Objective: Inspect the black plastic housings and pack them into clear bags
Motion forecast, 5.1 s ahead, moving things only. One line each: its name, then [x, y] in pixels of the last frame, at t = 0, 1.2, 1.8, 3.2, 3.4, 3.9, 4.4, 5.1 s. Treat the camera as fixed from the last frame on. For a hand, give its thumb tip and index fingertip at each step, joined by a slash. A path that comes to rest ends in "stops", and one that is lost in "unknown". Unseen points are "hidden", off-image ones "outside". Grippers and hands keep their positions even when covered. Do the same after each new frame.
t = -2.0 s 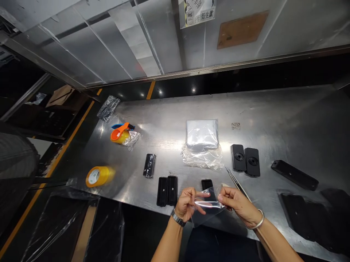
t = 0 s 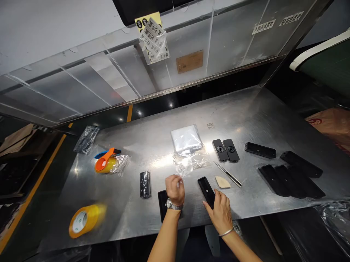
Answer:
clear plastic bag: [180, 177] [199, 180] [211, 183] [204, 190] [204, 188] [204, 183] [224, 196] [229, 221]
black plastic housing: [207, 192] [222, 203] [229, 210] [217, 211] [217, 211] [216, 209] [228, 235] [229, 258]
left hand: [178, 179]/[178, 179] [194, 189]/[196, 190] [212, 196]/[214, 194] [204, 196]/[204, 203] [204, 195]/[206, 204] [204, 192]/[206, 193] [218, 214]/[225, 212] [214, 237]/[223, 241]
right hand: [205, 199]/[211, 190] [228, 207]/[226, 206] [234, 216]/[234, 215] [225, 217]/[223, 215] [224, 216]/[222, 215] [223, 218]/[222, 211] [231, 212]/[228, 216] [241, 251]/[234, 255]

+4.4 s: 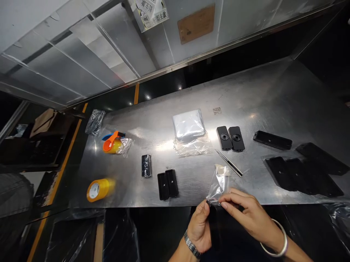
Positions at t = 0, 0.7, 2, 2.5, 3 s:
clear plastic bag: [218, 186] [219, 211] [212, 229] [213, 239] [208, 252]
black plastic housing: [217, 222] [212, 243] [215, 239] [214, 247] [209, 255]
left hand: [210, 202]/[217, 200] [200, 223]/[210, 227] [207, 248]/[208, 242] outside outside/[217, 242]
right hand: [223, 202]/[219, 205] [226, 240]/[218, 242] [226, 245]/[223, 240] outside outside/[219, 251]

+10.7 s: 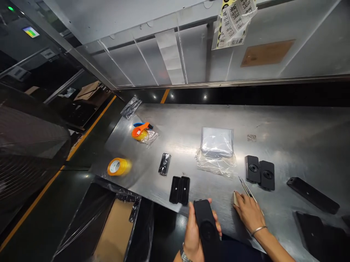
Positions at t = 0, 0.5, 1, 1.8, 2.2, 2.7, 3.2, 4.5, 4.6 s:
black plastic housing: [208, 231] outside outside outside outside outside outside [238, 250] [239, 250]
beige wedge sponge: [236, 199] [249, 226] outside [276, 257] outside [254, 259] [252, 258] [239, 209] [239, 209]
left hand: [190, 203]/[211, 200] outside/[253, 259] outside [224, 260]/[249, 250] [214, 221]/[246, 235] [220, 232]/outside [219, 233]/outside [224, 241]/[219, 218] [231, 249]/[223, 219]

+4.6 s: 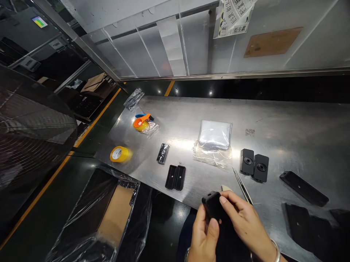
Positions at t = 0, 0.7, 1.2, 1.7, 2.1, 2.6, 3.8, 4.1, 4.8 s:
black plastic housing: [220, 221] [219, 229] [219, 233] [226, 227] [220, 237] [213, 229] [211, 237] [210, 235] [207, 229]
left hand: [212, 219]/[210, 198] [206, 210]/[216, 203] [205, 209]/[213, 203] outside/[224, 207] [207, 215]/[225, 212] [202, 208]/[224, 223] [199, 209]/[228, 234] [196, 208]/[231, 237] [198, 204]/[220, 218]
right hand: [219, 198]/[212, 194] [235, 244]/[223, 207] [227, 239]/[222, 207] [232, 226]/[229, 204] [227, 233]/[223, 208] outside/[201, 243] [213, 204]/[213, 215] [214, 197]/[228, 214] outside/[212, 242]

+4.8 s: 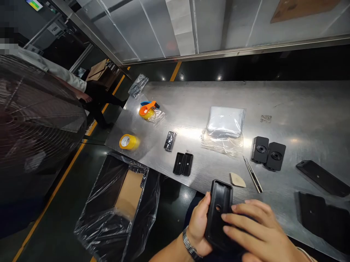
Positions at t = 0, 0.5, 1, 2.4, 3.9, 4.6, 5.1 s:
black plastic housing: [219, 213] [228, 229] [231, 233] [224, 207] [225, 207] [227, 214] [224, 213]
left hand: [209, 190]/[233, 204] [220, 200]/[233, 210] [223, 205]/[231, 217] [209, 190]/[216, 189] [218, 213]/[212, 189] [218, 213]/[216, 193] [215, 211]/[214, 191]
right hand: [241, 255]/[225, 226] outside/[217, 230] outside/[216, 246] [230, 203]/[219, 193] [230, 201]/[214, 189] [234, 208]/[216, 196] [232, 204]/[213, 194]

